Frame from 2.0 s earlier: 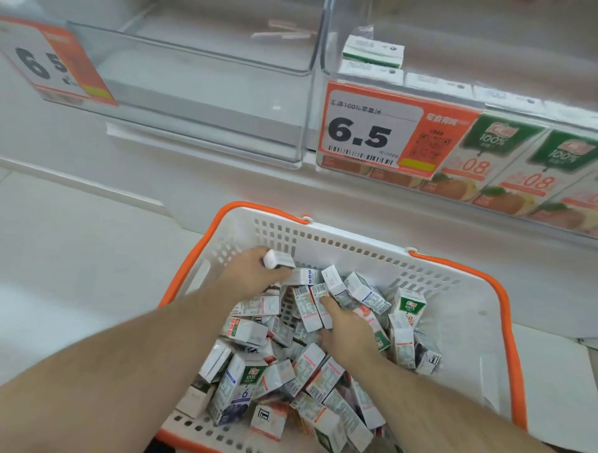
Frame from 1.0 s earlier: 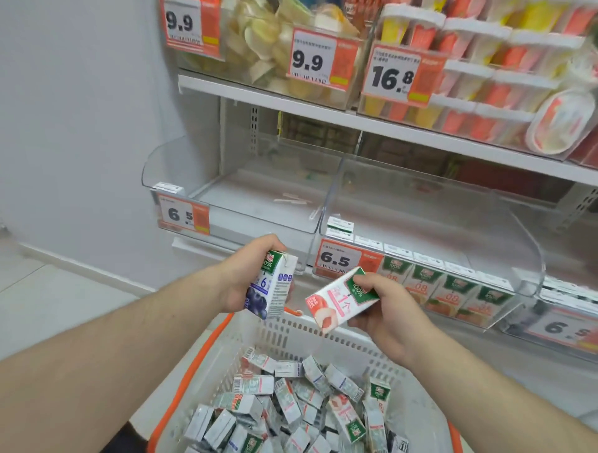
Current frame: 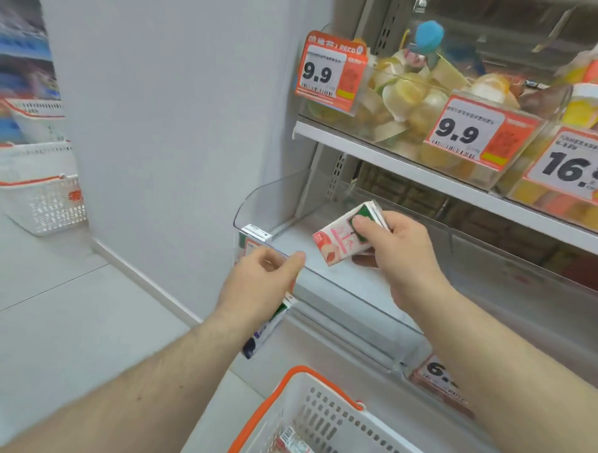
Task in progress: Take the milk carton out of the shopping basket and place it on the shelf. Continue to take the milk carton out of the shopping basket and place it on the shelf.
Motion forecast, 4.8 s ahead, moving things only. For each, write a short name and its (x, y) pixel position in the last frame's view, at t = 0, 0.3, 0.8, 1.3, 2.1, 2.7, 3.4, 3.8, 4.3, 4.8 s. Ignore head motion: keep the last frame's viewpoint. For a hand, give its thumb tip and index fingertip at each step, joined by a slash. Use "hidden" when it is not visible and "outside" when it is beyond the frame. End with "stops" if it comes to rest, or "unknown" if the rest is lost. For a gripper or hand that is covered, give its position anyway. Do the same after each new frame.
purple grape juice carton: (267, 328) (250, 320) (260, 332) (292, 339) (546, 435) outside outside outside outside outside
pink peach juice carton: (350, 233) (300, 249) (280, 250) stops
left hand: (303, 254)/(290, 265) (260, 246)/(234, 253) (282, 263)/(243, 247) (276, 269)/(290, 283) (535, 405)/(491, 384) outside outside outside outside outside
right hand: (353, 222)/(351, 229) (296, 244)/(300, 247) (289, 253)/(278, 260) (316, 231)/(314, 235) (519, 408)/(501, 387) outside outside outside outside outside

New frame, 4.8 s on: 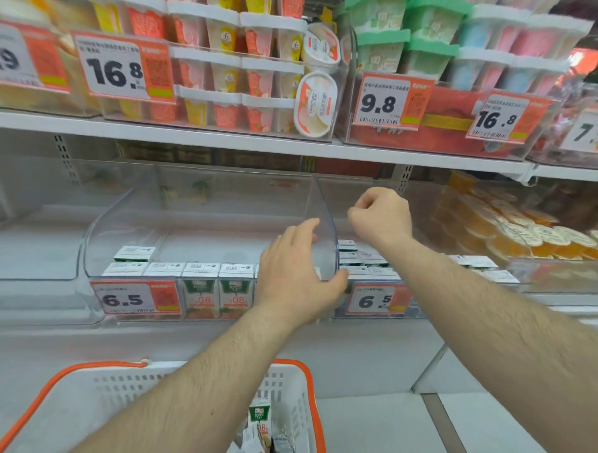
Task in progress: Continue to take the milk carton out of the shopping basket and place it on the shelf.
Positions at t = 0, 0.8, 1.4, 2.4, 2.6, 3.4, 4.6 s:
orange and green juice carton: hidden outside (257, 452) (192, 371) (169, 367) (134, 306) (185, 256)
pink peach juice carton: (221, 450) (221, 450) outside (100, 403) (96, 384) outside hidden
left hand: (346, 266)/(318, 216) outside/(191, 437) outside/(241, 436) (142, 370)/(139, 353) (138, 400)/(163, 339) (131, 324)/(106, 283) (109, 275)/(107, 256)
right hand: (358, 211)/(353, 212) (248, 422)/(233, 417) outside/(246, 430) (223, 366)/(178, 362) (186, 348)/(133, 360) (95, 273)/(123, 282) (173, 260)/(175, 273)

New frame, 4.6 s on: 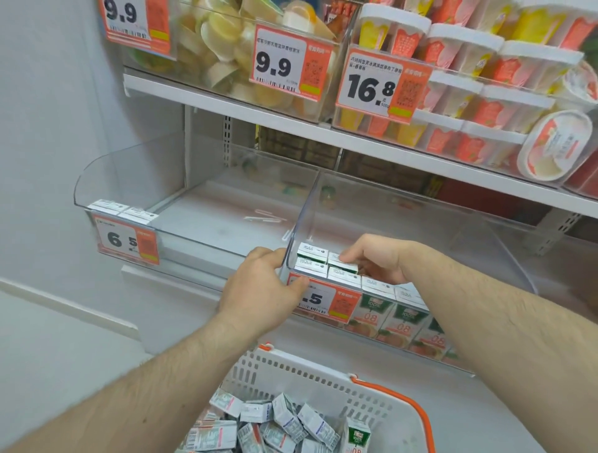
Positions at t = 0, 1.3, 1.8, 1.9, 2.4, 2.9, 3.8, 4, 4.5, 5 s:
pink peach juice carton: hidden (264, 299) (191, 200) (189, 213) (169, 241) (171, 245) (170, 236) stops
pink peach juice carton: (253, 452) (253, 452) (253, 452) (253, 452) (253, 452) (253, 452) (253, 452) (253, 452) (255, 447) (293, 420)
pink peach juice carton: (216, 438) (216, 438) (216, 438) (216, 438) (216, 438) (216, 438) (216, 438) (216, 438) (231, 423) (229, 384)
left hand: (306, 272)/(302, 252) (263, 308)/(279, 272) (126, 216)/(116, 211) (127, 226)/(133, 236) (142, 229)/(161, 232) (152, 243)/(160, 243) (214, 420)/(214, 421) (218, 430)/(220, 417) (237, 432)/(236, 417) (240, 350)/(247, 363)
right hand: (338, 267)/(330, 278) (284, 312)/(278, 253) (192, 196)/(193, 179) (187, 207)/(191, 196) (171, 232)/(163, 239) (177, 233)/(167, 240) (290, 395)/(285, 412) (285, 442)/(273, 436) outside/(260, 446) (304, 408)/(291, 421)

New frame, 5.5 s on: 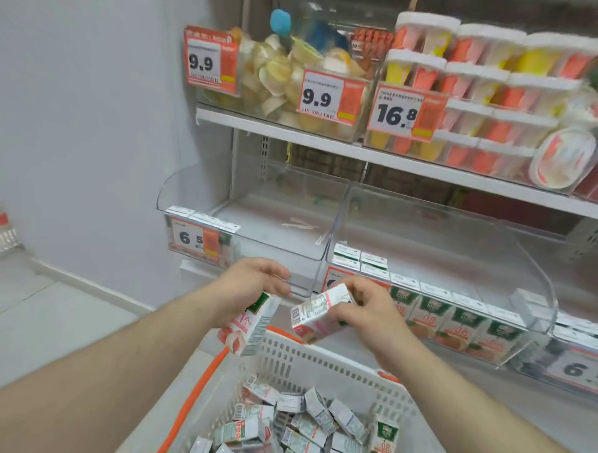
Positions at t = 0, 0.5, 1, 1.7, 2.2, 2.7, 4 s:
pink peach juice carton: (322, 313) (267, 237) (252, 225) (249, 251) stops
pink peach juice carton: (249, 324) (222, 310) (202, 305) (220, 298) (230, 281) (296, 212) (276, 262)
left hand: (273, 292)/(289, 283) (273, 263)/(276, 250) (247, 248)/(249, 247) (235, 234)/(243, 255) (222, 219)/(240, 236) (231, 226)/(236, 233) (248, 236)/(247, 246)
right hand: (330, 315)/(327, 300) (261, 245)/(272, 210) (253, 220)/(254, 222) (260, 242)/(249, 246) (252, 237)/(249, 211) (285, 221)/(296, 197) (275, 235)/(276, 248)

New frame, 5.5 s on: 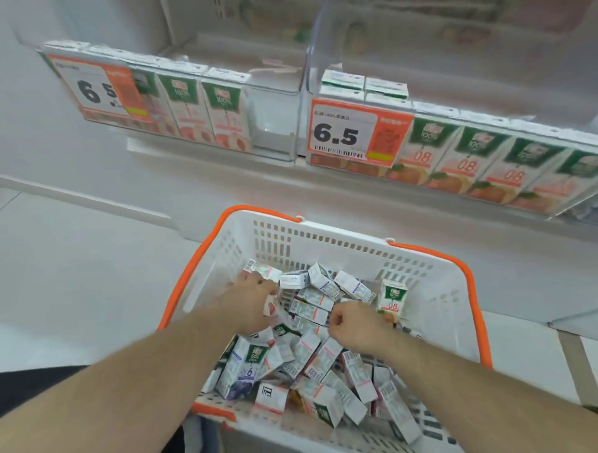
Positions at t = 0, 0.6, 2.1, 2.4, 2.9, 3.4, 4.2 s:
purple grape juice carton: (242, 369) (251, 358) outside outside outside outside hidden
orange and green juice carton: (272, 306) (242, 281) outside outside outside outside outside
left hand: (279, 317)/(274, 293) (249, 271)/(246, 260) outside outside outside outside outside/(597, 127)
right hand: (332, 327)/(332, 334) (258, 367)/(262, 335) outside outside outside outside outside/(519, 138)

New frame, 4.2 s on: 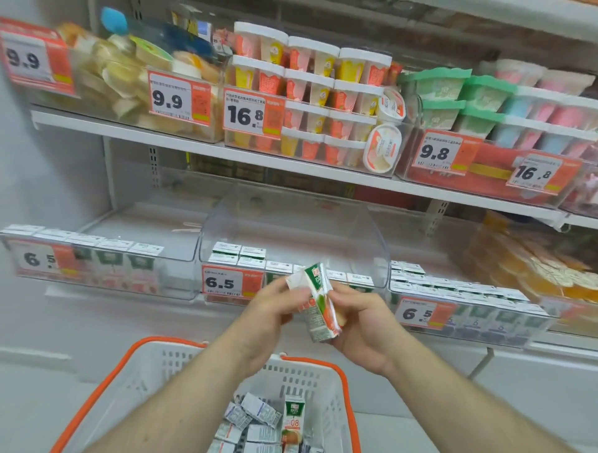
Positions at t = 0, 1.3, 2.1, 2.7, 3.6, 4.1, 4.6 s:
orange and green juice carton: (319, 302) (282, 258) stops
orange and green juice carton: (292, 420) (292, 420) (292, 420) (292, 420) (294, 409) (286, 398) (260, 340)
white and purple juice carton: (232, 410) (232, 410) (232, 410) (232, 410) (233, 402) (221, 383) (199, 329)
left hand: (319, 292)/(321, 285) (255, 260)/(237, 244) (255, 259)/(243, 247) (219, 366)/(226, 356) (232, 411)/(220, 391) (229, 387)/(221, 366) (218, 318)/(222, 302)
right hand: (319, 301)/(299, 289) (282, 258)/(277, 259) (258, 236)/(267, 257) (263, 353)/(267, 367) (282, 414)/(305, 406) (276, 389)/(293, 380) (264, 312)/(269, 330)

